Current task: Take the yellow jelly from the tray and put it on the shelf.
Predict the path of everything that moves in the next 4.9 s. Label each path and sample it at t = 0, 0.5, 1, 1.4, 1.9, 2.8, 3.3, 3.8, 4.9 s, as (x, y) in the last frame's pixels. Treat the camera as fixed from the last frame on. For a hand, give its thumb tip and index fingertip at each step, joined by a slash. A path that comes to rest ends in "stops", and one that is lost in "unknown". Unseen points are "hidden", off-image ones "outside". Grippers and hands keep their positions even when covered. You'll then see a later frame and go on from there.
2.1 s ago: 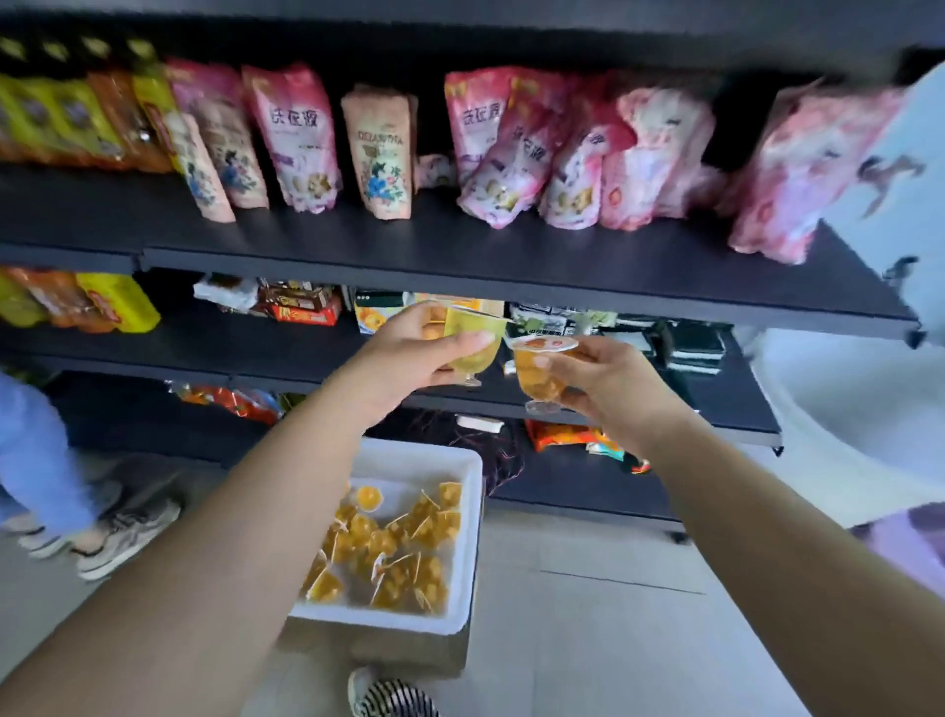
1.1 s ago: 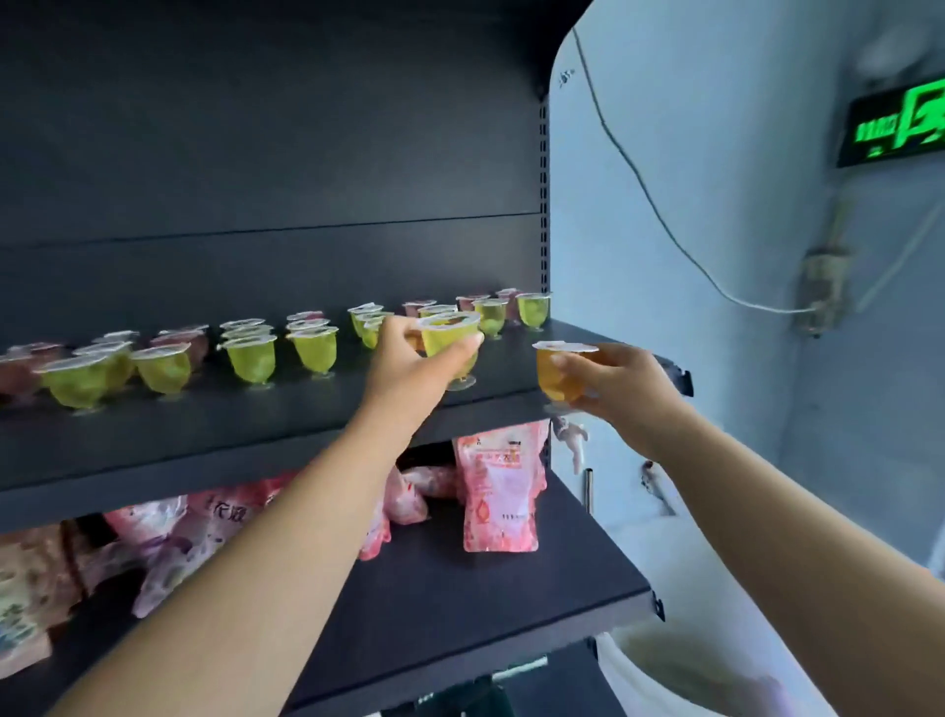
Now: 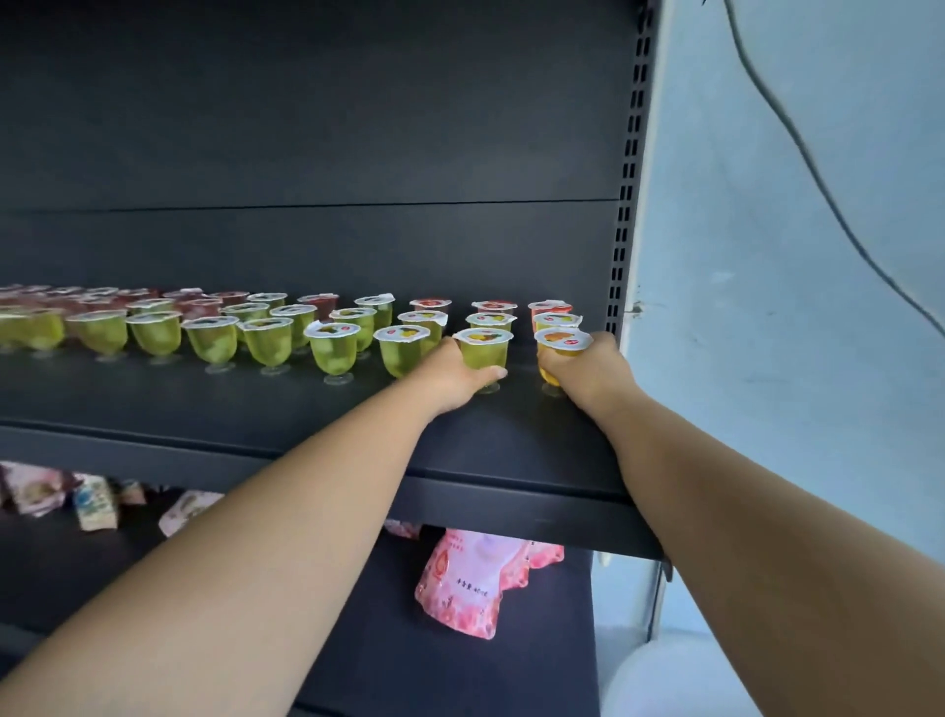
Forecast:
yellow jelly cup: (560, 356) (538, 370) hidden hidden hidden hidden hidden hidden hidden
left hand: (504, 367)/(465, 350) (383, 443)/(385, 398) outside outside outside outside outside outside outside
right hand: (543, 352)/(569, 344) (482, 434)/(525, 402) outside outside outside outside outside outside outside

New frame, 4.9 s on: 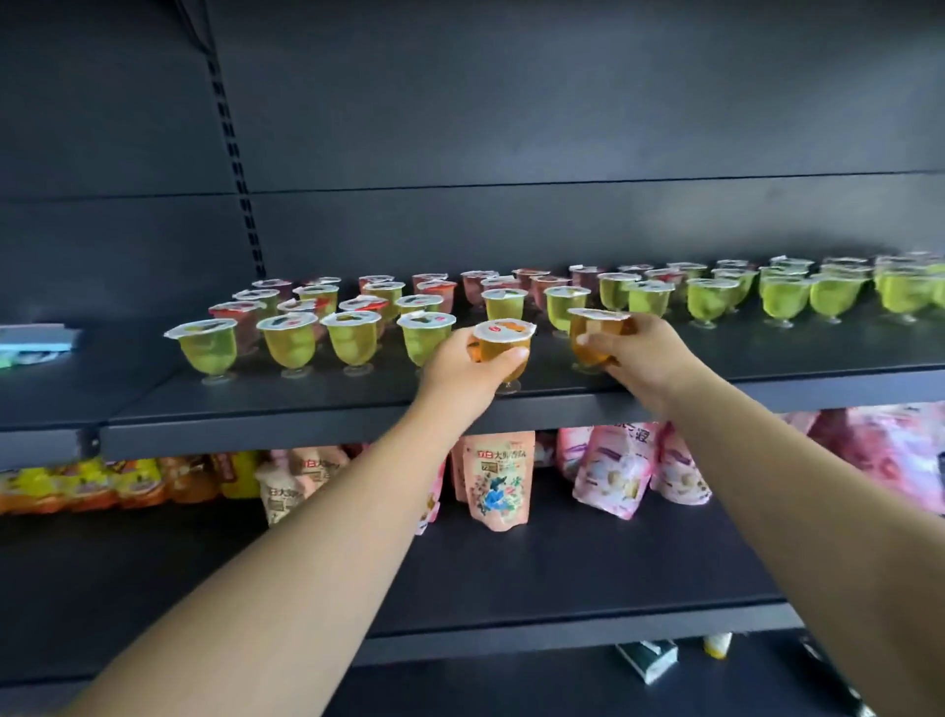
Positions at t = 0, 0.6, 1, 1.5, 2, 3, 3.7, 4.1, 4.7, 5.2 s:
yellow jelly cup: (502, 347) (532, 324) (526, 322) (519, 317) (523, 325) stops
yellow jelly cup: hidden hidden hidden hidden hidden outside outside outside outside (688, 709)
yellow jelly cup: hidden hidden hidden hidden hidden outside outside outside outside (781, 675)
left hand: (522, 338)/(497, 326) (552, 323)/(499, 314) (548, 318)/(496, 313) (539, 322)/(492, 316) (569, 400)/(525, 365) outside outside outside outside (710, 690)/(642, 644)
right hand: (570, 340)/(578, 325) (572, 332)/(599, 296) (579, 326)/(595, 317) (583, 322)/(597, 324) (601, 352)/(608, 330) outside outside outside outside (754, 657)/(717, 623)

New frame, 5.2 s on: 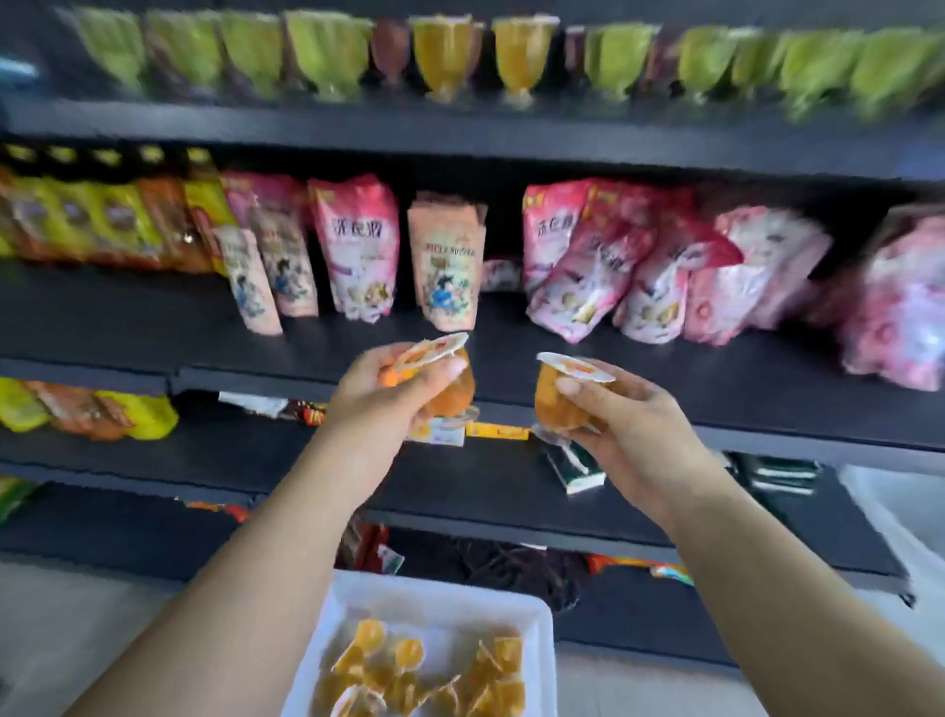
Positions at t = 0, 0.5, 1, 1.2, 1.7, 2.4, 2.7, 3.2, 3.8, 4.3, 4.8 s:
yellow jelly cup: (437, 377) (685, 70) (641, 58) (630, 54) (623, 55) (612, 52) (629, 56) stops
yellow jelly cup: (567, 393) (934, 85) (783, 51) (742, 64) (736, 55) (719, 61) stops
left hand: (483, 383)/(447, 350) (781, 23)/(715, 35) (688, 23)/(633, 25) (672, 45)/(620, 40) (661, 53)/(613, 53) (636, 48)/outside (650, 69)/(575, 22) (695, 332)/(643, 297) (397, 702)/(382, 669) outside outside
right hand: (555, 383)/(544, 362) (919, 54)/(907, 59) (758, 32)/(757, 35) (724, 39)/(715, 47) (718, 29)/(714, 32) (700, 61)/(710, 47) (716, 99)/(740, 82) (852, 386)/(828, 340) (571, 707)/(572, 667) outside outside

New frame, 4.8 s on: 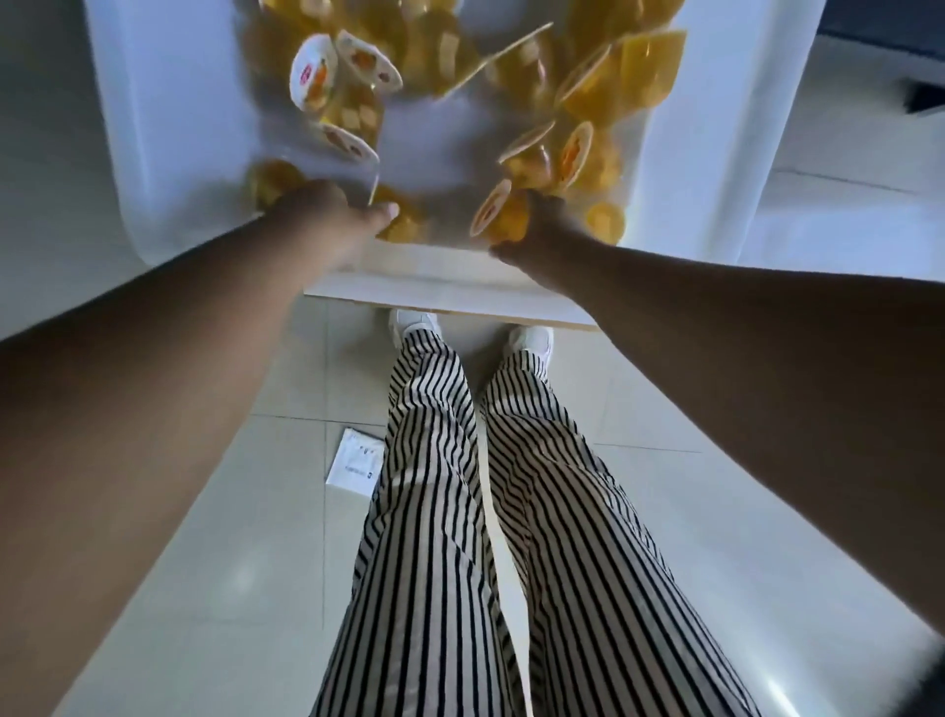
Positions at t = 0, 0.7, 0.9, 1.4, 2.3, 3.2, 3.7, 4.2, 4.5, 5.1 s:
yellow jelly cup: (394, 214) (438, 134) hidden hidden hidden hidden hidden hidden hidden hidden
yellow jelly cup: (503, 213) (625, 108) hidden hidden hidden hidden hidden hidden hidden hidden
left hand: (395, 201)/(344, 227) (465, 128)/(460, 91) unknown
right hand: (491, 241)/(515, 179) (576, 126)/(586, 103) unknown

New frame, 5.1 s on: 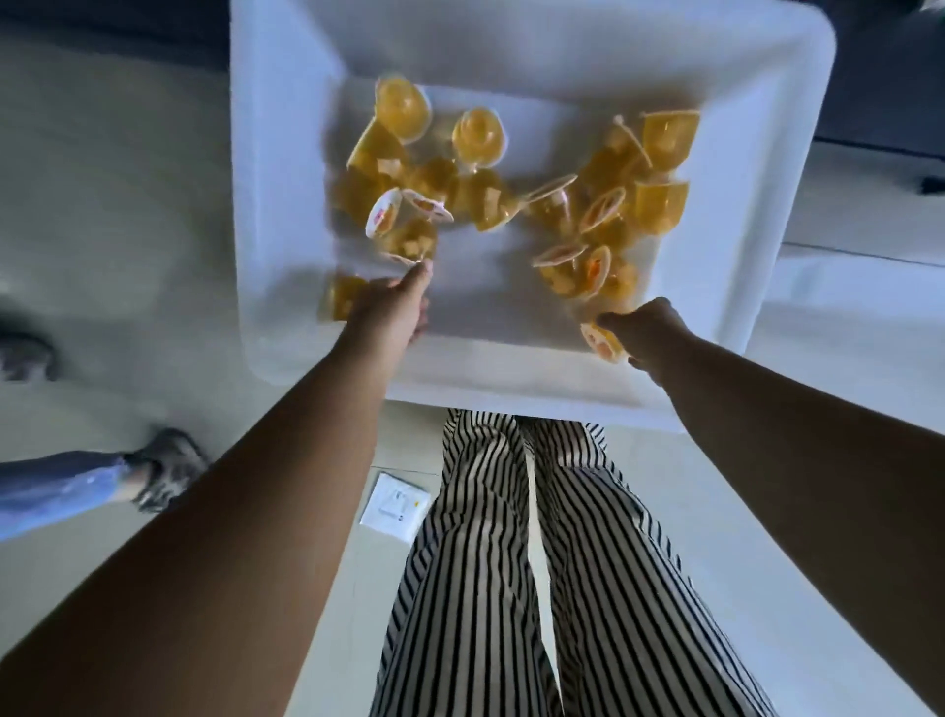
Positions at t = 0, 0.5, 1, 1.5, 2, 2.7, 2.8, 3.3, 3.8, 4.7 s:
yellow jelly cup: (409, 241) (410, 249) (410, 271) hidden hidden hidden hidden hidden hidden hidden
yellow jelly cup: (607, 339) (589, 326) (567, 329) hidden hidden hidden hidden hidden hidden hidden
left hand: (428, 261)/(436, 289) (434, 222)/(467, 253) (417, 243)/(426, 249) unknown
right hand: (594, 316)/(626, 322) (593, 315)/(601, 298) (557, 344)/(562, 313) unknown

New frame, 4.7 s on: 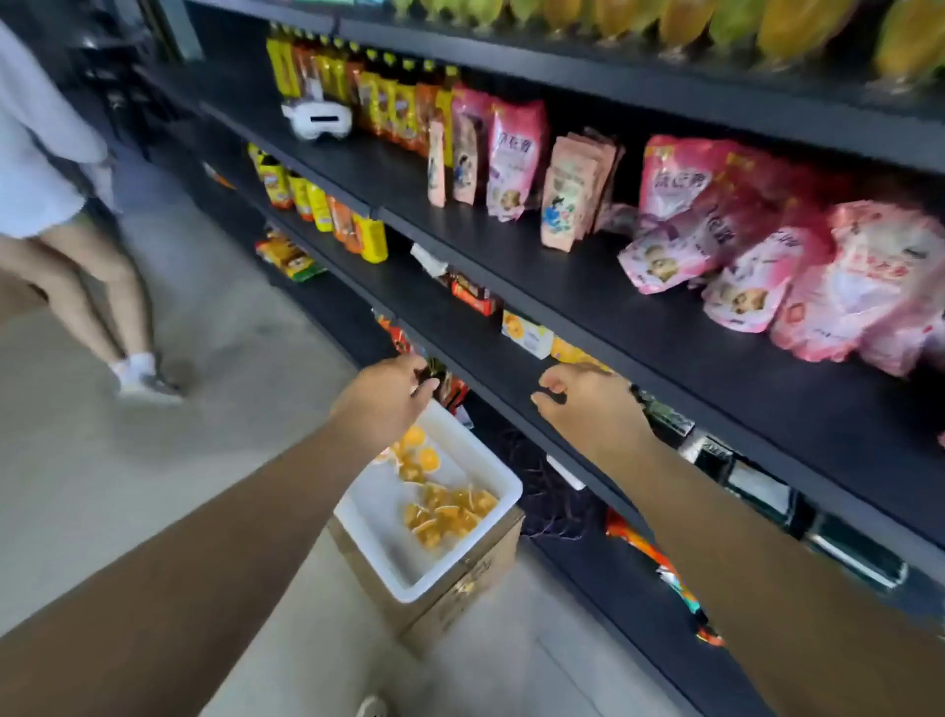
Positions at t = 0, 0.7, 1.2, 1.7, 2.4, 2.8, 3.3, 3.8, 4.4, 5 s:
yellow jelly cup: (405, 509) (405, 509) (405, 509) (404, 512) (429, 293) (552, 129) outside outside outside outside
yellow jelly cup: (421, 531) (421, 531) (421, 531) (422, 534) (486, 306) (629, 156) outside outside outside outside
left hand: (432, 376)/(421, 364) (351, 464)/(345, 467) (407, 503)/(391, 506) (416, 511)/(405, 520) (440, 294)/(442, 292) (568, 127)/(565, 120) outside outside outside outside
right hand: (537, 387)/(540, 380) (420, 492)/(430, 495) (422, 526)/(435, 530) (414, 534)/(424, 536) (469, 313)/(494, 300) (600, 170)/(658, 135) outside outside outside outside

